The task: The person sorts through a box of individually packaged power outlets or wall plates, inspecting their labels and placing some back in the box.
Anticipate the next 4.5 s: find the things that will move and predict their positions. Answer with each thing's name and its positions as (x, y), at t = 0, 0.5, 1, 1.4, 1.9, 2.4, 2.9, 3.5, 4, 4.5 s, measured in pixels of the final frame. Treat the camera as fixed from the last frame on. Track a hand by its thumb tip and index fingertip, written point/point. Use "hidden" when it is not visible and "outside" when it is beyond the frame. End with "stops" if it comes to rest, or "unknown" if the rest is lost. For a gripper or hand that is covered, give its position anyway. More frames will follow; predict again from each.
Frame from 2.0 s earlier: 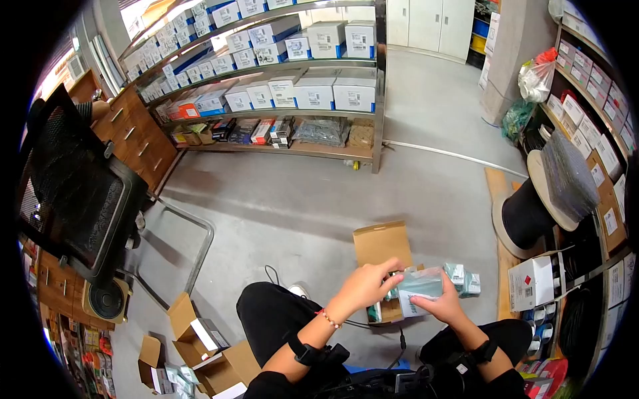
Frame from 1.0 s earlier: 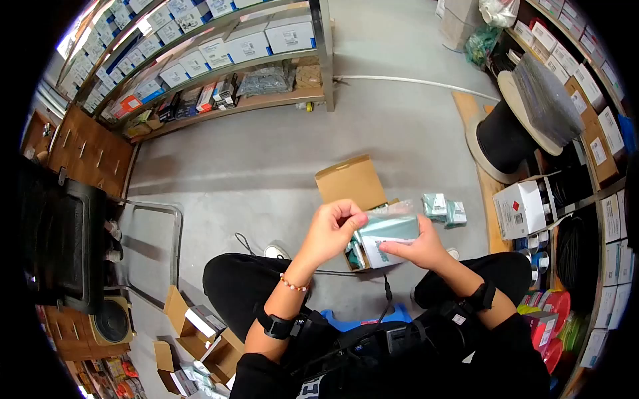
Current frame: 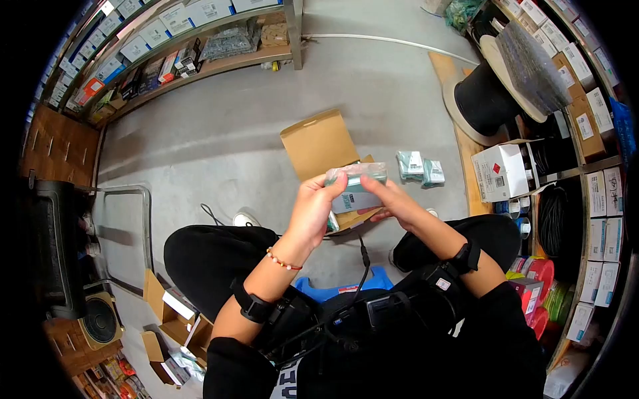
teal and white bagged wall socket: (355, 191) (358, 195) (355, 200) (363, 194) (362, 198) (359, 201) (347, 192) (338, 194) (337, 194) (344, 194)
left hand: (346, 173)/(355, 173) (351, 177)/(364, 182) (344, 188)/(356, 184) (351, 194)/(361, 179) (352, 189)/(358, 175) (335, 173)/(356, 177) (328, 164)/(345, 170) (314, 164)/(334, 169) (306, 163)/(333, 168) (318, 172)/(339, 173)
right hand: (362, 177)/(355, 180) (373, 177)/(356, 179) (370, 186)/(355, 184) (378, 172)/(361, 176) (383, 173)/(350, 186) (384, 168)/(343, 186) (379, 170)/(379, 139) (345, 233)/(331, 182) (347, 230)/(330, 187) (353, 225)/(352, 159)

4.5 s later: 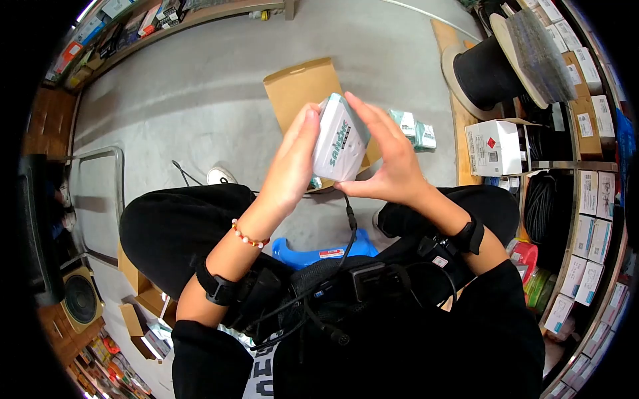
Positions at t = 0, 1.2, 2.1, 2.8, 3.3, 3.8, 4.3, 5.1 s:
teal and white bagged wall socket: (339, 140) (345, 156) (348, 174) (346, 156) (353, 150) (352, 150) (351, 151) (338, 135)
left hand: (309, 109)/(334, 114) (349, 177)/(364, 137) (337, 186)/(360, 155) (331, 175)/(359, 138) (343, 175)/(364, 129) (344, 176)/(362, 129) (344, 176)/(363, 129) (338, 151)/(342, 103)
right hand: (346, 179)/(353, 97) (358, 168)/(350, 167) (362, 177)/(363, 171) (382, 151)/(387, 144) (394, 131)/(392, 124) (392, 132)/(392, 125) (393, 133)/(389, 125) (385, 133)/(383, 128)

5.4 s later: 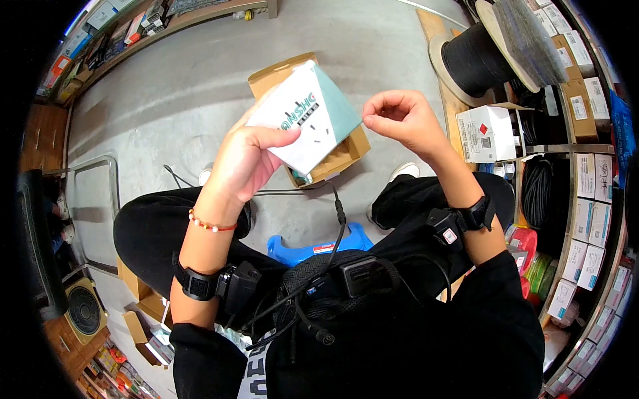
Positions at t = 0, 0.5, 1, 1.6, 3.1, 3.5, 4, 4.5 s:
teal and white bagged wall socket: (305, 117) (320, 128) (324, 118) (315, 150) (312, 158) (312, 158) (314, 164) (314, 164)
left hand: (296, 129)/(298, 86) (324, 121)/(318, 108) (354, 119)/(318, 108) (306, 131)/(307, 141) (314, 151)/(313, 156) (306, 145)/(315, 154) (250, 112)/(255, 111) (191, 88)/(195, 73)
right hand: (364, 123)/(364, 121) (325, 176)/(332, 88) (323, 157)/(331, 84) (320, 174)/(307, 128) (317, 166)/(315, 158) (317, 167)/(317, 159) (322, 170)/(322, 162) (388, 145)/(390, 147)

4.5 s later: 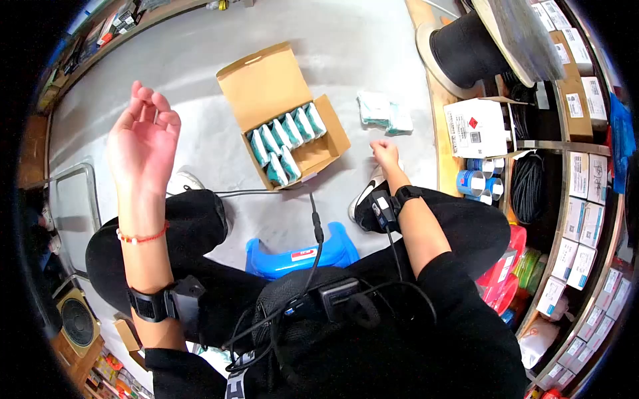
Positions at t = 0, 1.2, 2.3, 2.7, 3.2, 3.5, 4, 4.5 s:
teal and white bagged wall socket: (374, 109) (361, 55) (295, 142) (311, 119) (296, 131) (304, 149) (305, 154) (314, 149)
left hand: (138, 102)/(143, 83) (250, 60)/(255, 32) (280, 119)/(279, 115) (276, 118)/(271, 110) (280, 128)/(272, 119) (286, 140)/(279, 131) (283, 144)/(282, 136) (284, 152)/(280, 126)
right hand: (370, 141)/(372, 143) (399, 75)/(410, 75) (366, 120)/(357, 105) (389, 97)/(387, 70) (359, 130)/(350, 110) (353, 139)/(351, 123) (351, 146)/(355, 132) (355, 142)/(353, 139)

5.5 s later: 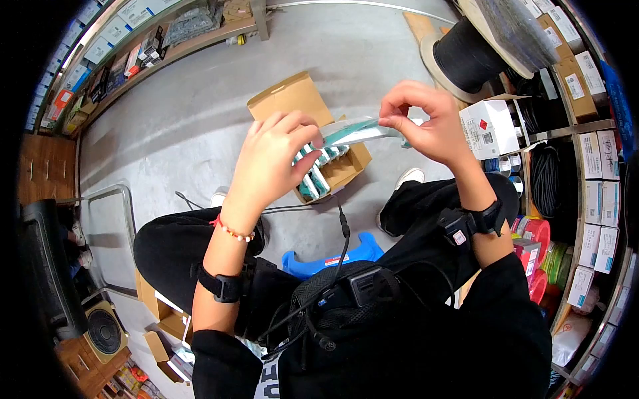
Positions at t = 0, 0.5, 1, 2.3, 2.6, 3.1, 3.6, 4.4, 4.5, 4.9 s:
teal and white bagged wall socket: (354, 134) (349, 145) (339, 154) (333, 147) (340, 174) (345, 163) (343, 152) (337, 174) (337, 162) (333, 161)
left hand: (312, 155)/(312, 145) (309, 153)/(309, 146) (304, 153)/(311, 148) (263, 147)/(278, 145) (265, 152)/(284, 155) (272, 151)/(289, 158) (272, 148)/(285, 149) (271, 156)/(279, 150) (272, 159)/(280, 152) (280, 155)/(281, 142)
right hand: (386, 120)/(391, 115) (392, 131)/(400, 122) (389, 143)/(375, 138) (405, 134)/(392, 135) (407, 140)/(396, 144) (410, 142)/(401, 147) (409, 138)/(399, 141) (394, 162)/(393, 147) (395, 159)/(393, 144) (394, 153)/(390, 137)

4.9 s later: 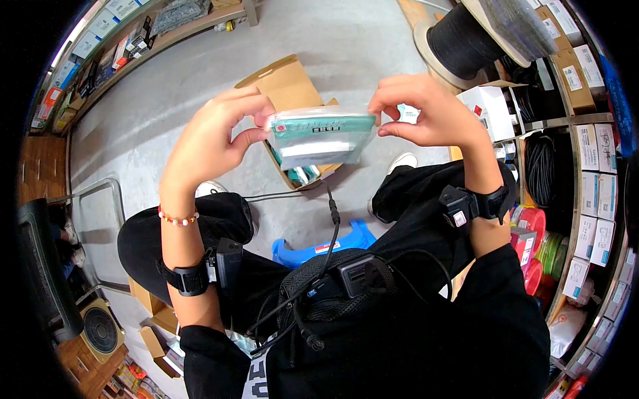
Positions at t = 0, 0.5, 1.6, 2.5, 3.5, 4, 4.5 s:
teal and white bagged wall socket: (319, 139) (318, 132) (318, 110) (324, 79) (304, 107) (333, 94) (313, 82)
left hand: (262, 134)/(263, 120) (266, 138)/(264, 118) (266, 109)/(252, 105) (263, 55)/(265, 52) (243, 51)/(251, 56) (315, 78)/(318, 82) (274, 66)/(292, 77)
right hand: (385, 131)/(381, 114) (381, 132)/(379, 113) (371, 104)/(376, 92) (393, 52)/(391, 40) (336, 98)/(327, 91) (367, 64)/(358, 72) (357, 74)/(345, 83)

